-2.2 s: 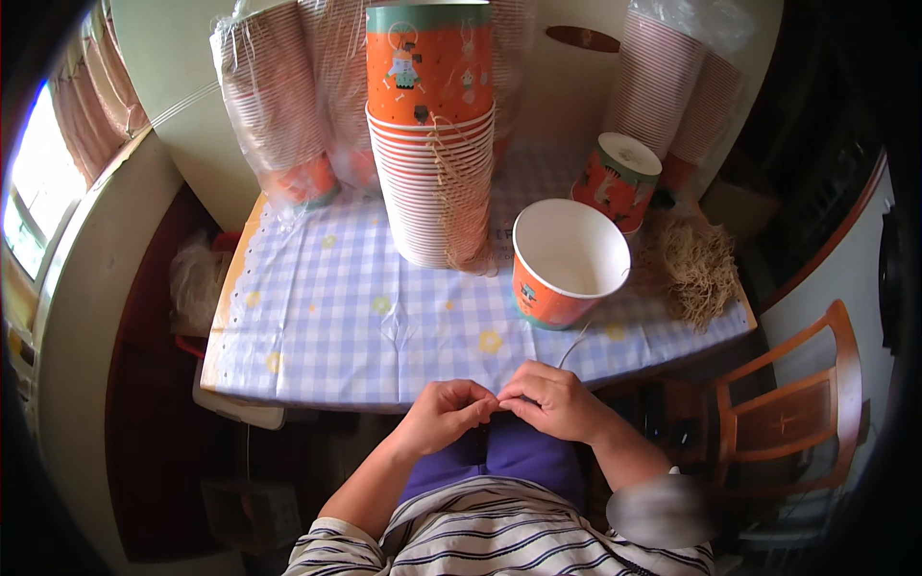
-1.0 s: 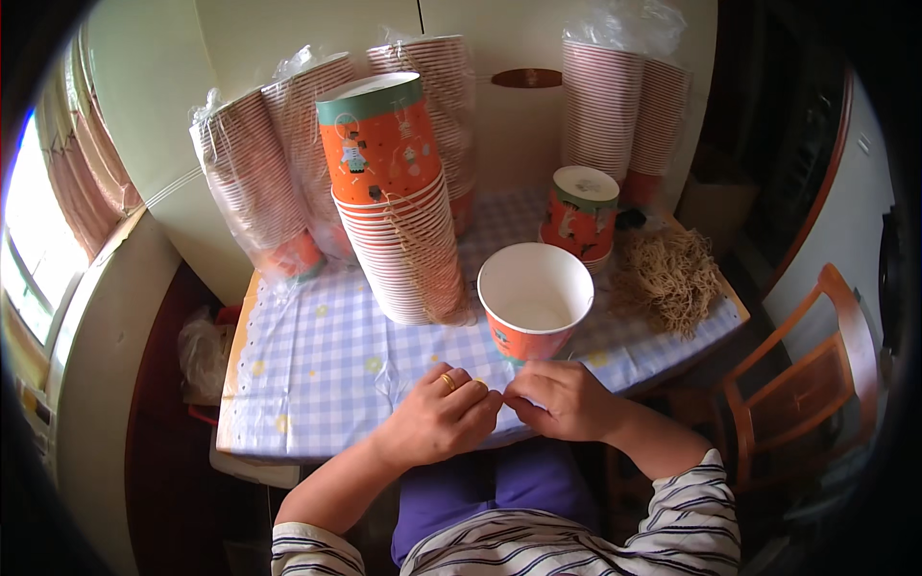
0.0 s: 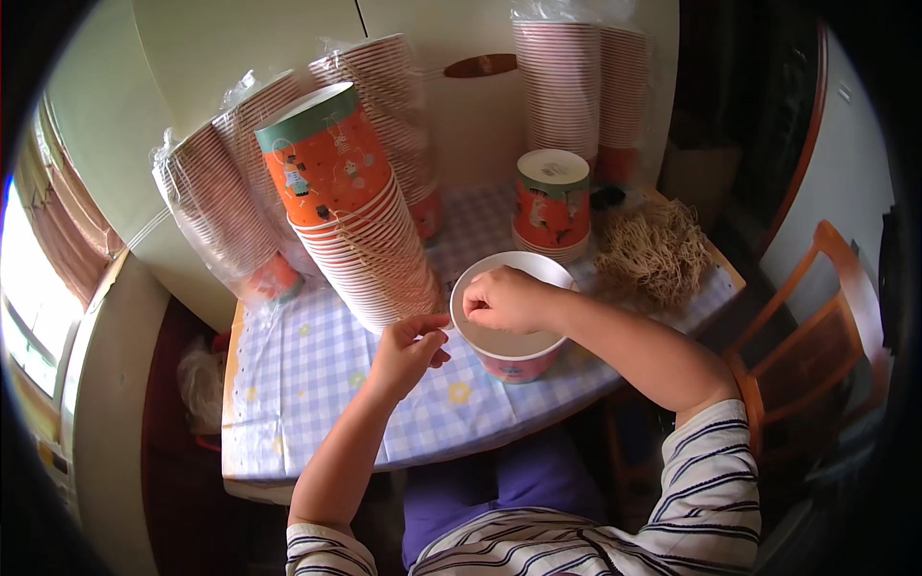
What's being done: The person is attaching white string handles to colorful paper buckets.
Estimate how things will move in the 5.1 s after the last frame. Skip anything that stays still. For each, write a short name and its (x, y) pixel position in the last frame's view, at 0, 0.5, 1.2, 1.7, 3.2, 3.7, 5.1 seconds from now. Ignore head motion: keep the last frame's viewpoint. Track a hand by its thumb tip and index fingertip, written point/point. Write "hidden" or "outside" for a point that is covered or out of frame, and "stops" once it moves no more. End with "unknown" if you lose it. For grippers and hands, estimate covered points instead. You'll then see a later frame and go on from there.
orange paper bucket with green base: (514, 328) (514, 328) (514, 328) (514, 328) (514, 328) (487, 341) (484, 341)
white string handle: (464, 320) (453, 321) (451, 324) (450, 324) (473, 348) (490, 383) (465, 391)
left hand: (440, 332)/(448, 324) (447, 329)/(448, 323) (448, 332)/(450, 323) (449, 332)/(448, 321) (435, 367)/(440, 369) (462, 433)/(462, 433) (454, 404)/(458, 394)
right hand: (476, 316)/(476, 314) (469, 315)/(468, 315) (465, 316)/(464, 316) (462, 318)/(469, 319) (480, 378)/(477, 333) (527, 388)/(514, 369) (481, 399)/(483, 391)

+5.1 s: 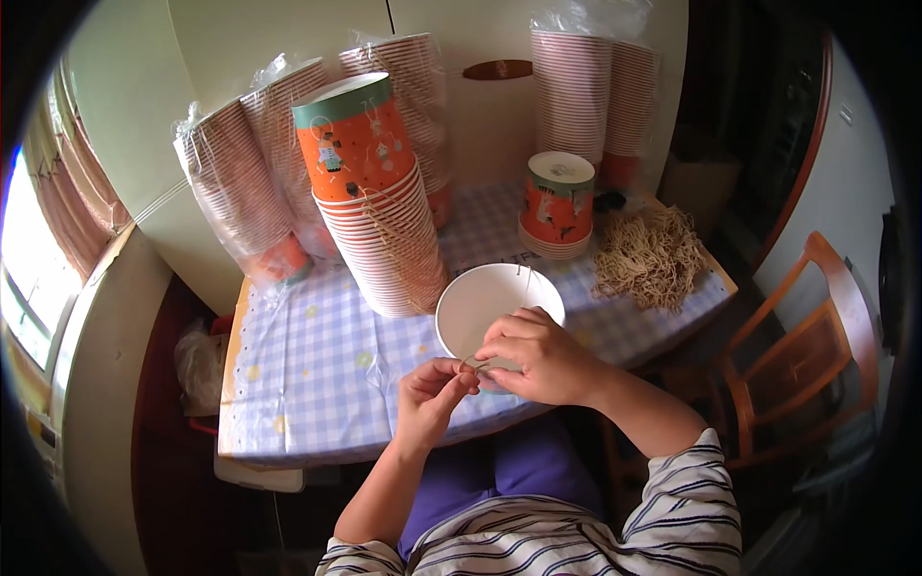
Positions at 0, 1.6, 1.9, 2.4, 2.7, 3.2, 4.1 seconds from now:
orange paper bucket with green base: (498, 317) (459, 315) (459, 314) (469, 313) stops
white string handle: (477, 366) (462, 361) (460, 346) (473, 344) (471, 343) (467, 344) (466, 360)
left hand: (466, 378)/(469, 369) (462, 391)/(457, 388) (465, 392)/(459, 389) (467, 395)/(463, 384) (471, 392)/(464, 380) (465, 388)/(465, 384) (470, 385)/(465, 369)
right hand: (492, 373)/(495, 365) (482, 379)/(472, 376) (483, 377)/(475, 374) (484, 379)/(474, 376) (484, 378)/(473, 376) (482, 370)/(471, 374) (473, 376)/(468, 375)

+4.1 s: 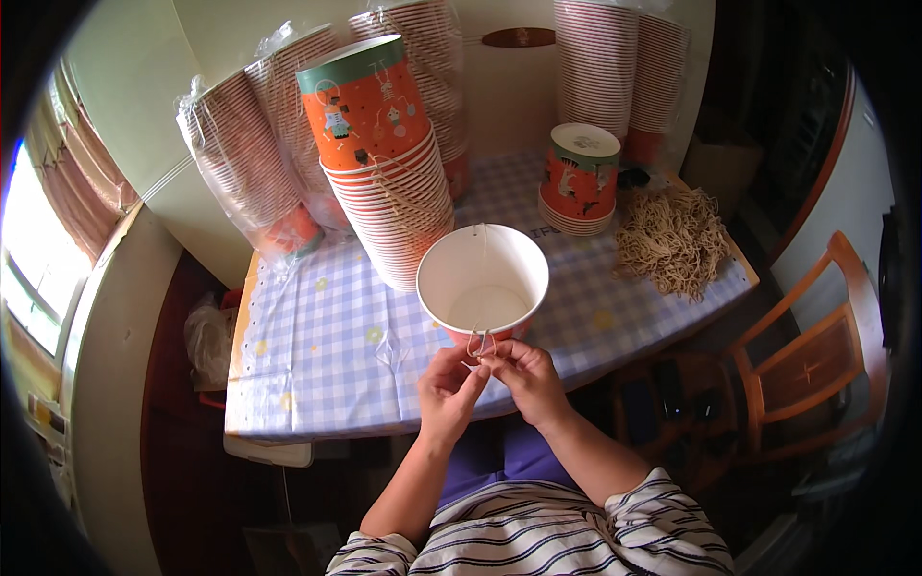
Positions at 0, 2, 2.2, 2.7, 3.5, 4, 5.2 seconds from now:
white string handle: (480, 338) (480, 335) (478, 347) (461, 330) (444, 329) stops
left hand: (483, 366)/(478, 348) (471, 362)/(470, 365) (456, 360)/(458, 363) (466, 372)/(462, 378) (453, 370)/(448, 364) (488, 362)/(486, 349) (488, 372)/(494, 364)
right hand: (486, 356)/(481, 354) (494, 351)/(498, 350) (494, 353)/(493, 352) (478, 363)/(469, 358) (496, 340)/(489, 336) (501, 340)/(494, 339) (499, 330)/(496, 333)

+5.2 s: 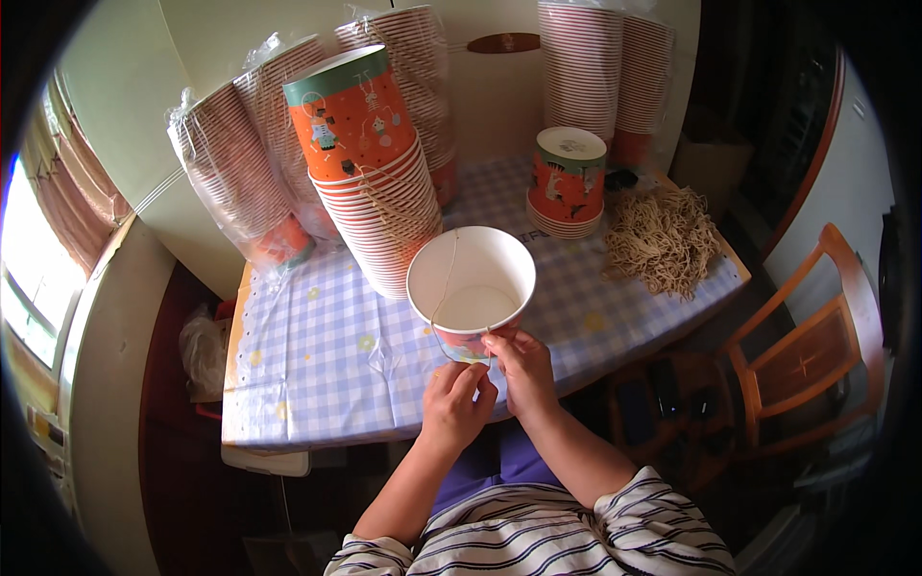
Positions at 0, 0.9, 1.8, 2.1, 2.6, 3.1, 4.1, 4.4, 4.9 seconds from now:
orange paper bucket with green base: (471, 292) (466, 293) (470, 284) (470, 280) (469, 279) (469, 278) (464, 310) (446, 316) (417, 318)
white string handle: (434, 328) (430, 330) (479, 349) hidden hidden hidden hidden hidden hidden
left hand: (479, 376)/(484, 368) (415, 358)/(417, 334) (454, 343)/(459, 321) (480, 339)/(481, 322) (483, 336)/(483, 322) (492, 339)/(494, 316) (400, 346)/(418, 336) (492, 342)/(468, 308) (478, 351)/(478, 340)
right hand: (488, 334)/(485, 337) (466, 302)/(441, 275) (507, 370)/(503, 343) (491, 348)/(484, 345) (488, 342)/(482, 341) (490, 341)/(484, 341) (546, 288)/(542, 289) (509, 310)/(503, 302) (474, 344)/(473, 336)

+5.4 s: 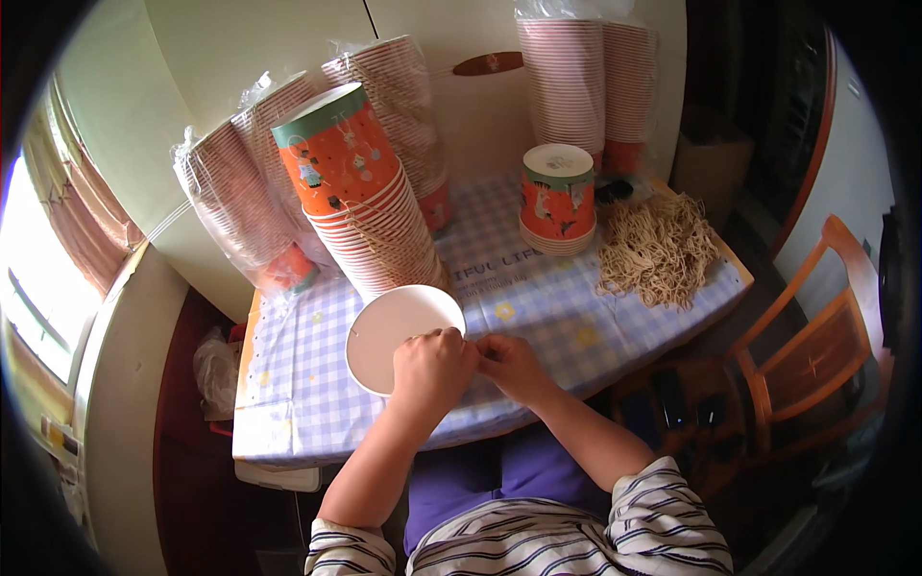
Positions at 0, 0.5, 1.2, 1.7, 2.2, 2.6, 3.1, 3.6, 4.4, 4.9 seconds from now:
orange paper bucket with green base: (405, 340) (413, 334) (417, 330) (412, 326) (439, 283) (367, 97) (329, 102) (342, 130) (345, 141) (346, 143)
left hand: (467, 344)/(454, 351) (472, 349)/(465, 328) (486, 353)/(461, 315) (415, 373)/(416, 362) (415, 365)/(407, 356) (428, 364)/(422, 351) (454, 373)/(454, 365) stops
right hand: (467, 359)/(468, 358) (472, 358)/(475, 354) (478, 352)/(479, 350) (476, 390)/(486, 383) (491, 351)/(502, 333) (518, 77)/(498, 51) (383, 35)/(380, 38) (377, 60)/(379, 63) (367, 64)/(372, 66) (371, 79)/(376, 80)

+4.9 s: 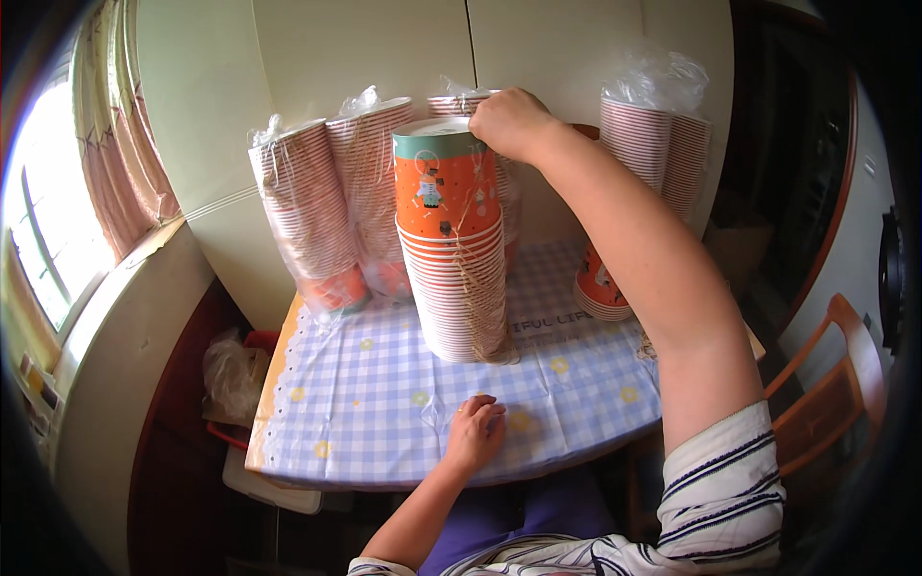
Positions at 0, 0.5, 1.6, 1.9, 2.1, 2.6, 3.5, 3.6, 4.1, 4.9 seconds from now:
orange paper bucket with green base: (598, 276) (598, 276) (611, 263) (611, 260) (615, 251) (618, 244) (584, 329) (571, 342) (574, 352) (574, 352)
short stack of orange paper buckets: (599, 301) (599, 301) (599, 301) (611, 294) (616, 287) (614, 279) stops
left hand: (501, 419)/(501, 409) (499, 418)/(499, 409) (499, 424)/(498, 411) (500, 425)/(500, 413) (500, 424)/(500, 411) (500, 422)/(500, 412) (502, 416)/(498, 408) (500, 412)/(496, 404) (502, 379)/(492, 363) (508, 399)/(505, 390)
right hand: (491, 128)/(492, 130) (494, 135)/(488, 126) (624, 268)/(629, 245) (620, 252)/(625, 238) (624, 245)/(629, 231) (625, 233)/(631, 223) (618, 354)/(616, 356) (609, 373)/(604, 375) (629, 386)/(628, 392) (646, 330)/(643, 326)

